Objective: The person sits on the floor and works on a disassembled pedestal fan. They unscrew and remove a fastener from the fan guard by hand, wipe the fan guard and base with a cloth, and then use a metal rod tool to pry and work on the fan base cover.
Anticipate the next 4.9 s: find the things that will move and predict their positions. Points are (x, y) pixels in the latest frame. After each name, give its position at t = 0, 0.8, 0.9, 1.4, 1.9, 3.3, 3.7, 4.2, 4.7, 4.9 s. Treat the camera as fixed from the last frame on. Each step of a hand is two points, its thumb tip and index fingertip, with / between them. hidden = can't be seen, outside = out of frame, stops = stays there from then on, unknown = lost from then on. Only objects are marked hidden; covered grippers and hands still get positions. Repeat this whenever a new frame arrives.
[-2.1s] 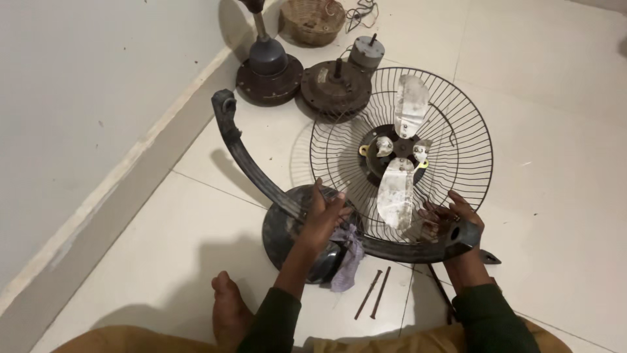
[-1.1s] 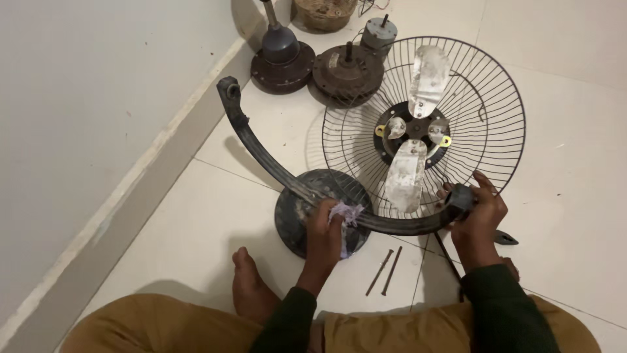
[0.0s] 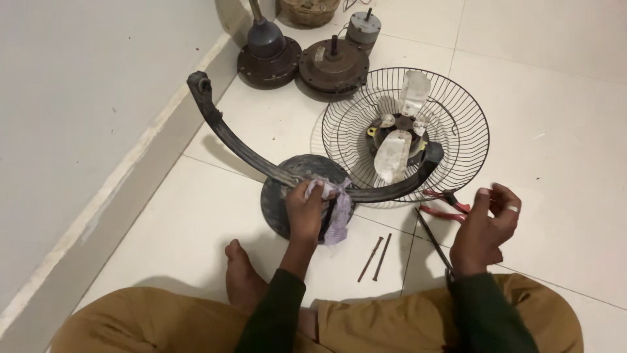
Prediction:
black fan stand with U-shaped bracket: (308, 191) (323, 188) (325, 187) (333, 182) (340, 180) (343, 177) (342, 175) stops
light purple cloth: (334, 204) (363, 190) (368, 184) hidden hidden (397, 196) (393, 190) (398, 200) (399, 190) (399, 187)
left hand: (321, 181)/(325, 184) (357, 188)/(355, 184) (362, 185)/(358, 183) (375, 180)/(372, 175) (385, 179)/(382, 176) (390, 178)/(384, 176) (386, 177)/(382, 175) (388, 179)/(385, 176) (394, 175)/(389, 170) (389, 172)/(389, 168)
right hand: (485, 189)/(492, 185) (360, 192)/(367, 194) (368, 189)/(375, 192) (379, 178)/(382, 175) (393, 174)/(398, 170) (404, 182)/(393, 171) (406, 180)/(404, 170) (399, 182)/(391, 175) (417, 160)/(411, 154) (413, 164)/(410, 154)

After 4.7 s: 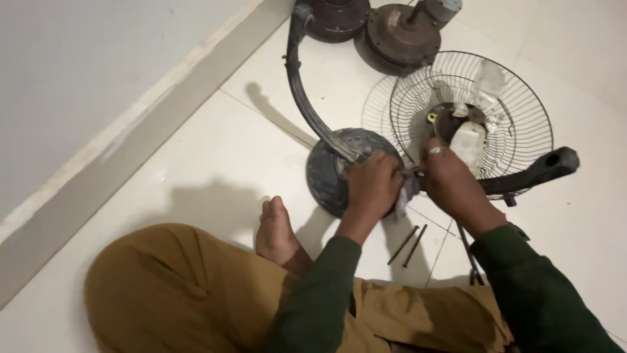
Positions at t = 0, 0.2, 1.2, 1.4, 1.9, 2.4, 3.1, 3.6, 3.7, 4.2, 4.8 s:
black fan stand with U-shaped bracket: (356, 165) (356, 164) (353, 164) (353, 163) (350, 162) (350, 162) (346, 159) stops
light purple cloth: (406, 191) (408, 189) (405, 190) (403, 190) (398, 188) (402, 189) (400, 185) (399, 184) (400, 186) (393, 176) (386, 185)
left hand: (403, 174)/(399, 168) (401, 172)/(401, 168) (397, 175)/(399, 167) (399, 174)/(395, 168) (390, 170)/(391, 168) (396, 173)/(400, 164) (396, 175)/(398, 170) (393, 169)/(390, 164) (388, 168)/(385, 163) (391, 172)/(390, 166) (376, 165)/(380, 156)
right hand: (429, 165)/(425, 157) (426, 168)/(426, 158) (416, 173)/(420, 160) (413, 172)/(415, 165) (413, 170)/(412, 166) (409, 173)/(412, 157) (411, 175)/(418, 164) (418, 167)/(421, 158) (419, 169)/(420, 164) (408, 168)/(411, 159) (406, 163)/(402, 154)

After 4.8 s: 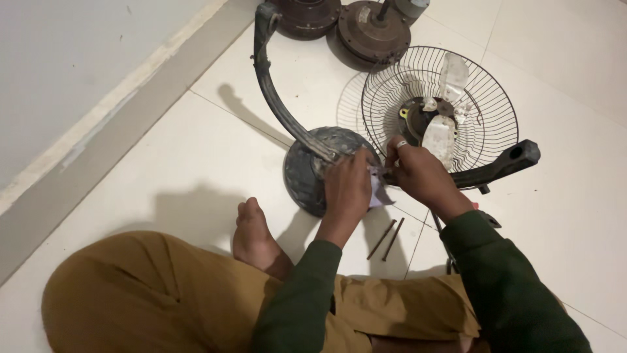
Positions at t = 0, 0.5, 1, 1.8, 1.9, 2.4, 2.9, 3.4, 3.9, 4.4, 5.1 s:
light purple cloth: (378, 187) (375, 176) (368, 157) (365, 142) (363, 140) (362, 141) (362, 142) (362, 142) (352, 152) (349, 151) (368, 159)
left hand: (367, 168)/(370, 159) (371, 172)/(369, 169) (390, 181)/(382, 173) (378, 174)/(379, 170) (379, 174)/(379, 170) (372, 175)/(369, 172) (363, 173)/(367, 169) (370, 177)/(367, 164) (370, 188)/(371, 181) (363, 182)/(366, 180) (367, 179)/(364, 180)
right hand: (396, 164)/(392, 156) (394, 164)/(392, 156) (387, 168)/(392, 155) (389, 171)/(391, 157) (390, 169)/(390, 155) (384, 166)/(383, 161) (381, 171)/(382, 165) (382, 170)/(388, 156) (385, 166)/(387, 151) (379, 175)/(380, 165) (379, 167)/(386, 155)

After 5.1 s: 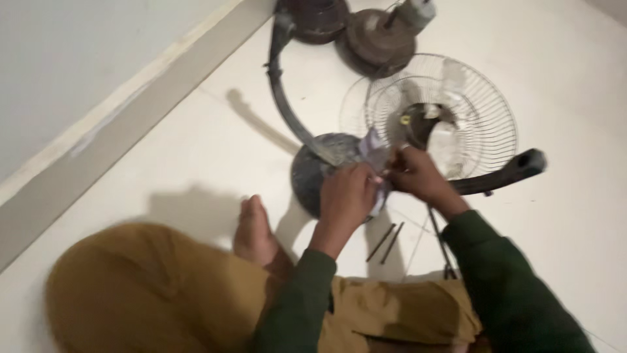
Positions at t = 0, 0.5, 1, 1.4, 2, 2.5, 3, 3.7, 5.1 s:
light purple cloth: (375, 165) (378, 167) (381, 186) (383, 184) (375, 161) (380, 178) (386, 180) (412, 190) (404, 180)
left hand: (376, 185)/(372, 185) (386, 178)/(386, 176) (384, 187)/(375, 183) (383, 175)/(383, 172) (382, 180)/(378, 182) (382, 180)/(382, 180) (387, 192)/(384, 189) (402, 190)/(411, 184) (404, 187)/(402, 182)
right hand: (386, 172)/(392, 161) (381, 216)/(382, 203) (401, 196)/(405, 188) (409, 195)/(411, 187) (385, 191)/(399, 174) (390, 199)/(397, 198) (396, 201)/(408, 202) (437, 211)/(443, 209) (408, 202)/(418, 200)

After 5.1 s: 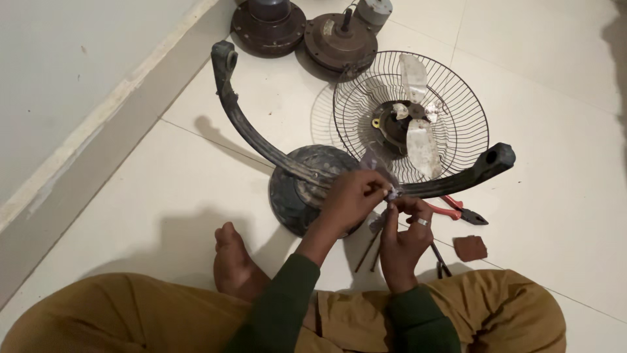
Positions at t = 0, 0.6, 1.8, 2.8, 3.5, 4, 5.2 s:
light purple cloth: (385, 183) (383, 182) (381, 183) (380, 181) (378, 178) (379, 178) (377, 170)

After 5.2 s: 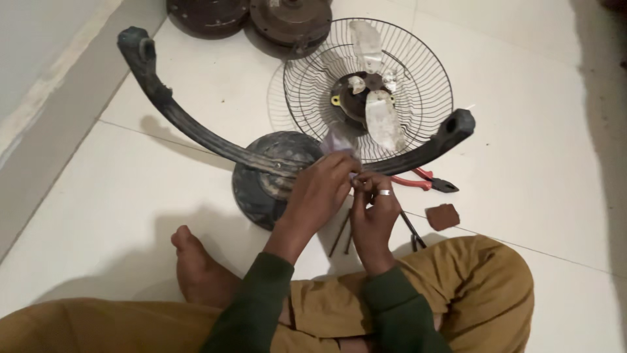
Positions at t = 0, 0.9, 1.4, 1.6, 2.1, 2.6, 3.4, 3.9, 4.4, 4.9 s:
light purple cloth: (341, 152) (336, 158) (326, 171) (319, 175) (336, 181) (340, 182) (336, 192) (329, 186) (334, 185) (331, 180)
left hand: (348, 181)/(355, 169) (341, 168)/(338, 164) (326, 185)/(324, 180) (317, 184)/(313, 185) (328, 187)/(329, 183) (331, 192)/(330, 190) (329, 184)/(330, 181) (335, 188)/(331, 186) (336, 188)/(336, 181) (332, 184)/(332, 181)
right hand: (359, 182)/(364, 184) (340, 208)/(339, 194) (341, 192)/(346, 190) (337, 193)/(343, 194) (339, 193)/(346, 197) (343, 193)/(351, 196) (346, 185)/(342, 191) (343, 185)/(342, 192) (348, 188)/(347, 196) (347, 184)/(348, 195)

